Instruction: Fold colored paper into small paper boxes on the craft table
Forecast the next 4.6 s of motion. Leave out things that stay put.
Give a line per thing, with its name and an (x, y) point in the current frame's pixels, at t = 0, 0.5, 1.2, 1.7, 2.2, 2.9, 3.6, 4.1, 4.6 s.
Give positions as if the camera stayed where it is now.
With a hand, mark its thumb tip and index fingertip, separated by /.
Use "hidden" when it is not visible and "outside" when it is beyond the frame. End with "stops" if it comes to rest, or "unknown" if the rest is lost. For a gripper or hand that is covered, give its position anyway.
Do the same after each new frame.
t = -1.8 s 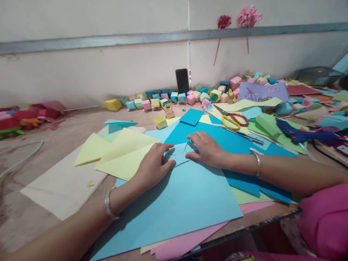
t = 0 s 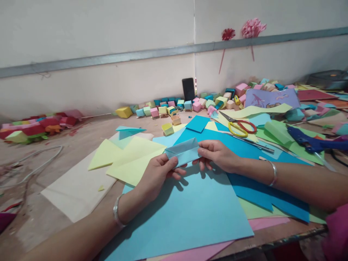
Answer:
small folded light blue paper: (183, 152) (184, 153) (190, 160) (187, 158) (187, 158) (188, 162) (185, 168) (188, 172) (190, 175)
left hand: (181, 158)/(182, 164) (184, 162)/(181, 167) (182, 162)/(185, 157) (180, 160)/(180, 149) (182, 164)/(184, 158) (183, 169)/(186, 169) (183, 174)/(194, 168) (182, 174)/(194, 165) (185, 178)/(194, 166)
right hand: (195, 150)/(195, 156) (194, 153)/(200, 156) (198, 157)/(190, 154) (207, 160)/(197, 162) (195, 160)/(193, 160) (196, 163)/(197, 167) (190, 179)/(192, 174) (198, 175)/(194, 178) (193, 179)/(195, 177)

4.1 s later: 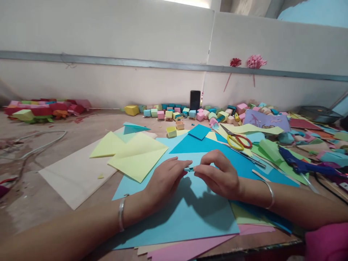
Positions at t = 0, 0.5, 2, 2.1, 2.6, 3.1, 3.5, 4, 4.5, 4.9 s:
small folded light blue paper: (190, 170) (191, 173) (193, 171) (193, 171) (194, 173) (193, 178) (190, 176) (187, 154) (185, 161) (191, 164)
left hand: (183, 171)/(195, 165) (185, 175)/(194, 166) (186, 178)/(198, 176) (186, 177)/(196, 177) (191, 179)/(188, 187) (192, 179)/(190, 192) (193, 180)/(192, 188) (189, 165)/(181, 152) (195, 170)/(194, 170) (193, 175)/(198, 179)
right hand: (199, 172)/(196, 174) (194, 175)/(196, 174) (197, 172)/(199, 171) (198, 172)/(199, 172) (193, 175)/(192, 171) (197, 169)/(196, 175) (195, 176)/(196, 178) (198, 164)/(199, 169) (196, 180)/(204, 189) (192, 190)/(200, 195)

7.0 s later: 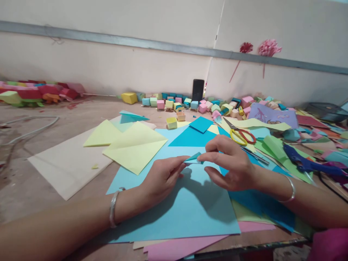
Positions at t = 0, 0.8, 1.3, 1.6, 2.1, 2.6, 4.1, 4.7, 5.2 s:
small folded light blue paper: (192, 159) (196, 161) (196, 163) (197, 165) (194, 165) (195, 162) (195, 170) (195, 168) (188, 154)
left hand: (185, 165)/(193, 160) (188, 171)/(196, 166) (189, 170)/(197, 172) (189, 172)/(195, 179) (188, 171)/(197, 165) (189, 166)/(192, 170) (201, 179)/(200, 180) (201, 177)/(197, 181) (187, 164)/(191, 162)
right hand: (206, 169)/(201, 163) (201, 163)/(204, 161) (209, 157)/(204, 160) (210, 157)/(207, 164) (199, 163)/(199, 165) (200, 155)/(198, 156) (201, 159)/(207, 164) (194, 162)/(208, 164) (197, 156)/(193, 142)

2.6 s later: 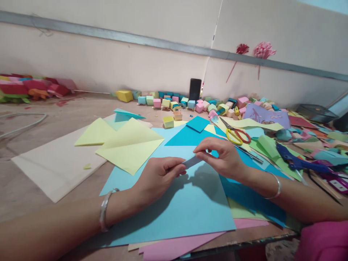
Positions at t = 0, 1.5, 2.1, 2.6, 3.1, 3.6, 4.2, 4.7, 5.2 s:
small folded light blue paper: (191, 162) (192, 169) (192, 167) (185, 154) (196, 163) (189, 159) (186, 162) (186, 164) (191, 163)
left hand: (185, 166)/(189, 169) (198, 178)/(197, 179) (198, 176)/(193, 180) (184, 163)/(188, 161) (185, 172)/(199, 155) (185, 171)/(192, 158) (180, 162)/(186, 162) (180, 165)/(188, 164) (191, 180)/(196, 152)
right hand: (197, 155)/(195, 155) (198, 158)/(204, 163) (191, 161)/(205, 163) (194, 156)/(190, 141) (190, 181)/(190, 159) (192, 167)/(190, 150) (196, 158)/(190, 153) (195, 158)/(199, 163) (195, 157)/(194, 159)

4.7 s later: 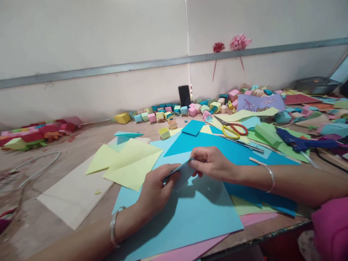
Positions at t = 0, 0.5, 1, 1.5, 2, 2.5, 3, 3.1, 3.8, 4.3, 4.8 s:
small folded light blue paper: (183, 171) (187, 170) (184, 164) (186, 171) (189, 177) (189, 177) (188, 179) (189, 174) (191, 168) (190, 170) (185, 172)
left hand: (178, 174)/(185, 171) (190, 186)/(188, 158) (173, 177)/(184, 164) (188, 174)/(189, 185) (188, 179)/(188, 181) (185, 186)/(188, 187) (188, 210)/(187, 213) (187, 213)/(183, 223) (187, 199)/(191, 199) (187, 199)/(186, 206) (178, 181)/(183, 182)
right hand: (189, 164)/(194, 168) (189, 162)/(189, 165) (192, 165)/(184, 159) (191, 156)/(191, 161) (190, 163)/(191, 166) (189, 167)/(190, 168) (190, 165)/(191, 166) (191, 163)/(192, 163) (197, 178)/(195, 178) (202, 167)/(200, 167) (193, 166)/(190, 168)

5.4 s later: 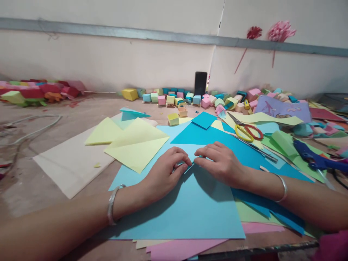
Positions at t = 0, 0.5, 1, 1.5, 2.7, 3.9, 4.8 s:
small folded light blue paper: (191, 163) (191, 169) (196, 171) (197, 172) (199, 171) (198, 168) (197, 165)
left hand: (185, 163)/(191, 167) (185, 166)/(187, 165) (188, 164)/(187, 164) (193, 179)/(186, 164) (190, 173)/(184, 170) (193, 184)/(189, 185) (187, 164)/(188, 161)
right hand: (200, 161)/(197, 163) (203, 166)/(200, 170) (212, 172)/(212, 180) (217, 188)/(207, 183) (213, 188)/(212, 191) (215, 174)/(218, 181) (205, 165)/(219, 172)

